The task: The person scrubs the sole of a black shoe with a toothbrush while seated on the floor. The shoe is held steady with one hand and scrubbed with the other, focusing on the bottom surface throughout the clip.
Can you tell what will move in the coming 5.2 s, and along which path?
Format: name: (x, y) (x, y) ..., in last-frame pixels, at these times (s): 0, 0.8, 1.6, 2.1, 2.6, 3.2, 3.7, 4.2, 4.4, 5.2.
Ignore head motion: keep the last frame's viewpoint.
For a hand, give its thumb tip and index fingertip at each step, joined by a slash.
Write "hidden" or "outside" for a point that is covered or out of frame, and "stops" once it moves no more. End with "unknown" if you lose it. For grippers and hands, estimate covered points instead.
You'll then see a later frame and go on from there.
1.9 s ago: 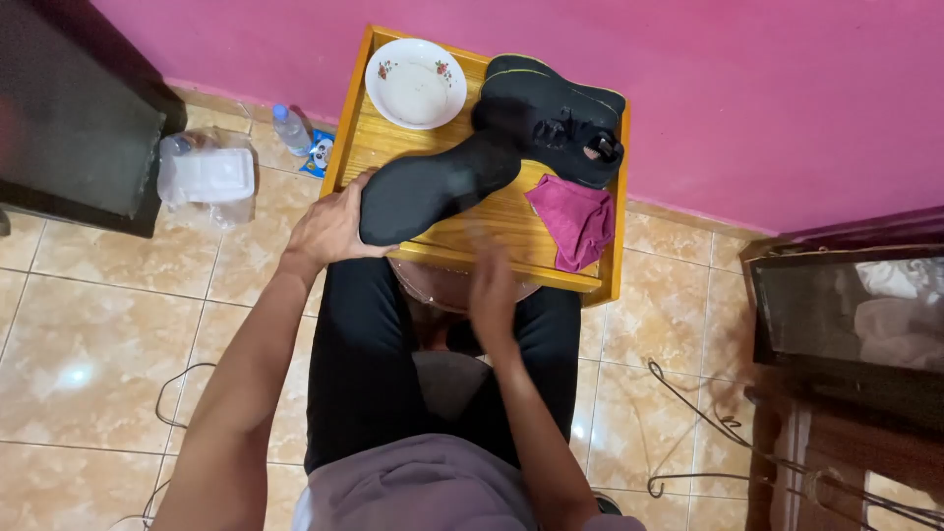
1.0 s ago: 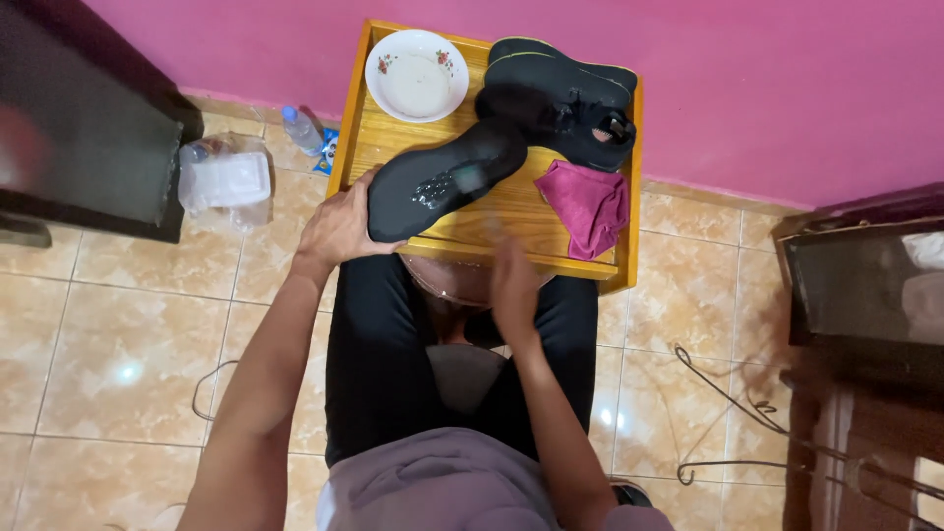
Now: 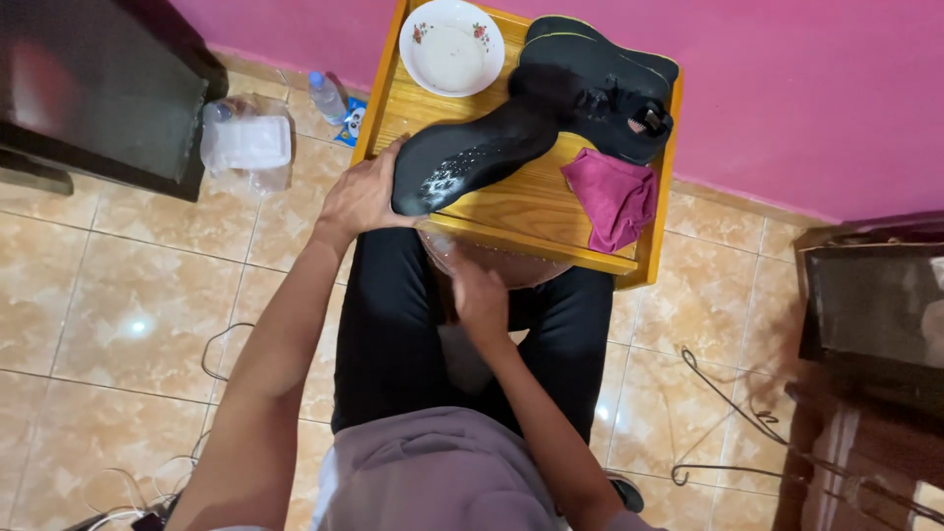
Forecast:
black shoe: (470, 156) (459, 149) (450, 143) (444, 141) (443, 140) (448, 132) stops
toothbrush: (441, 246) (485, 223) (447, 227) (453, 222) (421, 235) (435, 226) (506, 187) (425, 240) (450, 224) (474, 197)
left hand: (424, 221)/(406, 134) (425, 220)/(403, 124) (418, 215)/(388, 127) (420, 209)/(387, 124) (415, 209)/(387, 125) (412, 209)/(384, 129) (417, 207)/(382, 137) stops
right hand: (451, 272)/(450, 258) (487, 251)/(489, 236) (454, 257)/(454, 234) (460, 253)/(460, 234) (432, 261)/(429, 237) (453, 259)/(449, 235) (508, 216)/(509, 201) (436, 264)/(434, 248) (454, 249)/(453, 236) (490, 222)/(495, 212)

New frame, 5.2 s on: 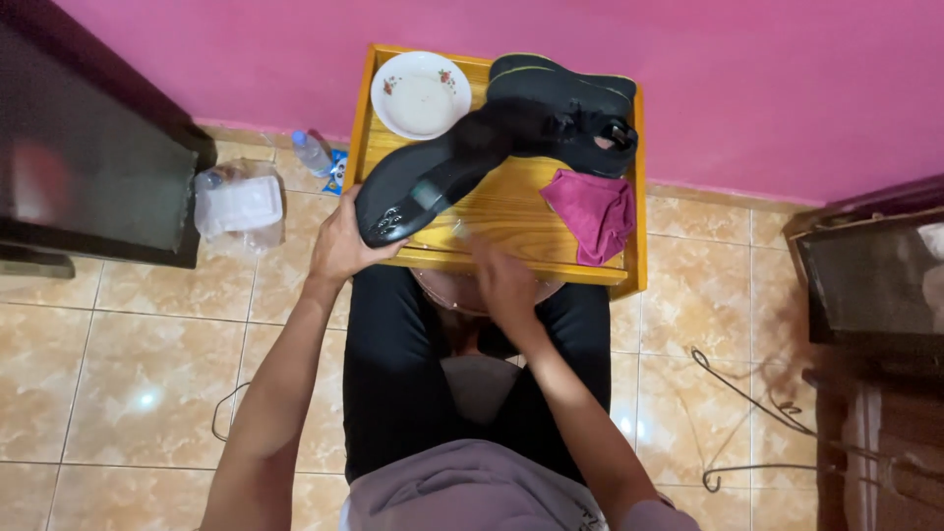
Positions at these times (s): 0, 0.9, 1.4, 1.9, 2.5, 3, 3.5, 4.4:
black shoe: (431, 176) (432, 183) (448, 195) (440, 191) stops
toothbrush: (460, 230) (543, 222) (531, 227) (541, 214) (487, 218) (537, 199) (469, 233) (429, 261)
right hand: (479, 252)/(482, 242) (549, 249)/(547, 227) (532, 255)/(534, 234) (544, 241)/(536, 222) (493, 244)/(493, 225) (543, 227)/(536, 206) (485, 261)/(472, 238) (435, 301)/(433, 272)

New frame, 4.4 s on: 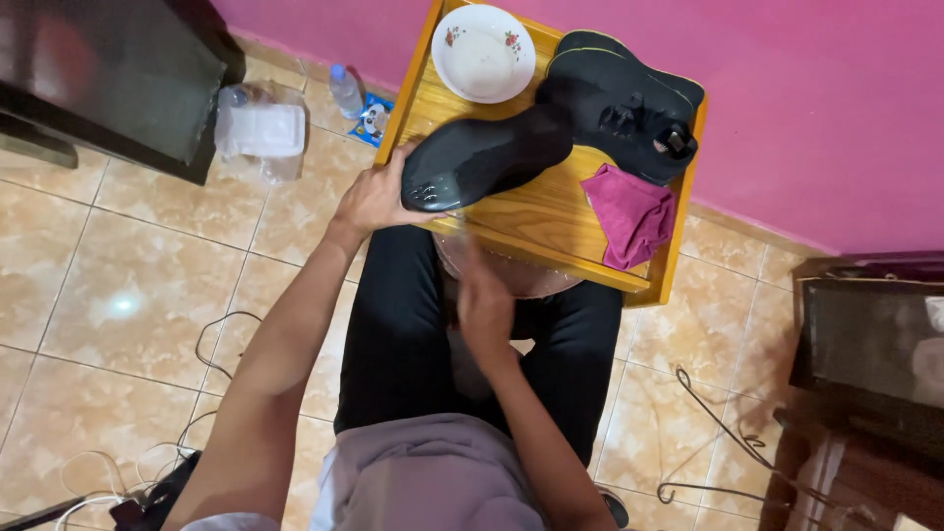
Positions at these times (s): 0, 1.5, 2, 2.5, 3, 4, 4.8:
toothbrush: (462, 232) (574, 184) (486, 217) (451, 244) (508, 215) (523, 212) (563, 193)
right hand: (459, 273)/(464, 244) (569, 216)/(578, 189) (481, 249)/(483, 255) (470, 282)/(466, 258) (509, 250)/(516, 220) (526, 240)/(528, 218) (560, 214)/(564, 195)

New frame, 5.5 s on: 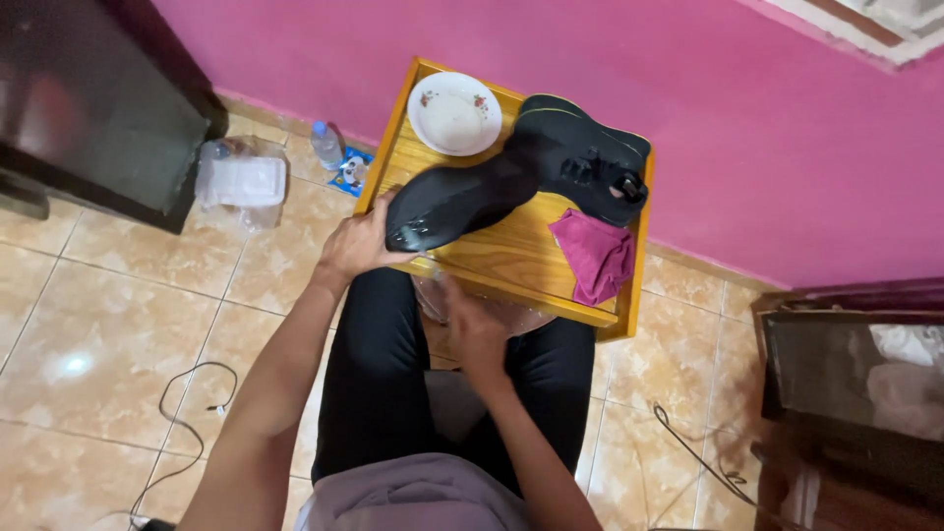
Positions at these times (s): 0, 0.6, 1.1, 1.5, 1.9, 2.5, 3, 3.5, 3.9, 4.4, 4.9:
toothbrush: (435, 273) (425, 274) (428, 276) (521, 230) (548, 228) (542, 217) (482, 253) (414, 284) (422, 281) (511, 241) (548, 170)
right hand: (452, 306)/(449, 281) (442, 306)/(437, 278) (443, 300)/(440, 275) (523, 254)/(520, 226) (548, 249)/(551, 227) (543, 238)/(546, 215) (488, 282)/(489, 253) (428, 312)/(423, 285) (437, 305)/(437, 304) (519, 270)/(517, 260) (549, 187)/(540, 196)

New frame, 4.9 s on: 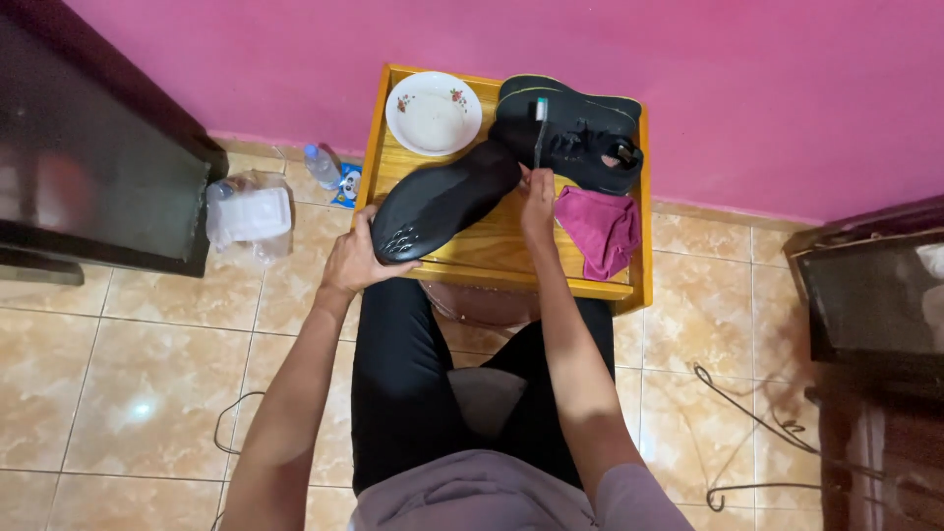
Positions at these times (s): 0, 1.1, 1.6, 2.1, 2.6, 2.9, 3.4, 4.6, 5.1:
toothbrush: (537, 152) (531, 218) (531, 213) (530, 200) (473, 128) (467, 127) (477, 128) (461, 256) (469, 261)
right hand: (540, 169)/(533, 180) (525, 244)/(523, 230) (537, 234)/(533, 213) (532, 215)/(529, 195) (484, 130)/(489, 133) (480, 127)/(483, 134) (494, 126)/(496, 135) (466, 278)/(467, 277) (473, 290)/(474, 282)

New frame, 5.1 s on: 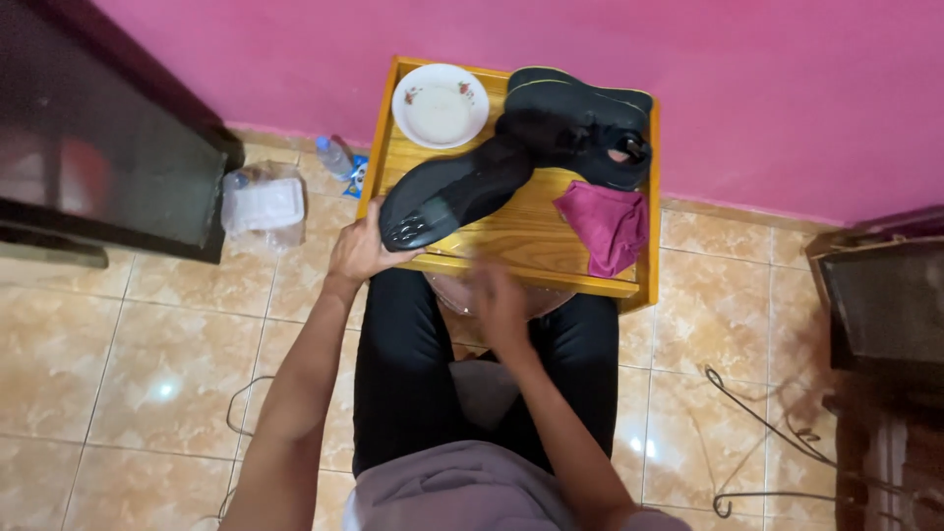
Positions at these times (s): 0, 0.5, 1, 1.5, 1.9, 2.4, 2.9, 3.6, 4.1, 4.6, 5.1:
toothbrush: (469, 251) (430, 275) (421, 281) (458, 257) (433, 276) (527, 216) (466, 250) (436, 272) (418, 271) (420, 280) (432, 268)
right hand: (473, 280)/(474, 272) (443, 295)/(436, 286) (433, 297)/(430, 292) (463, 281)/(466, 276) (445, 295)/(440, 292) (534, 233)/(532, 222) (472, 271)/(476, 278) (446, 293)/(444, 288) (430, 292)/(427, 283) (434, 299)/(432, 289) (451, 292)/(448, 278)

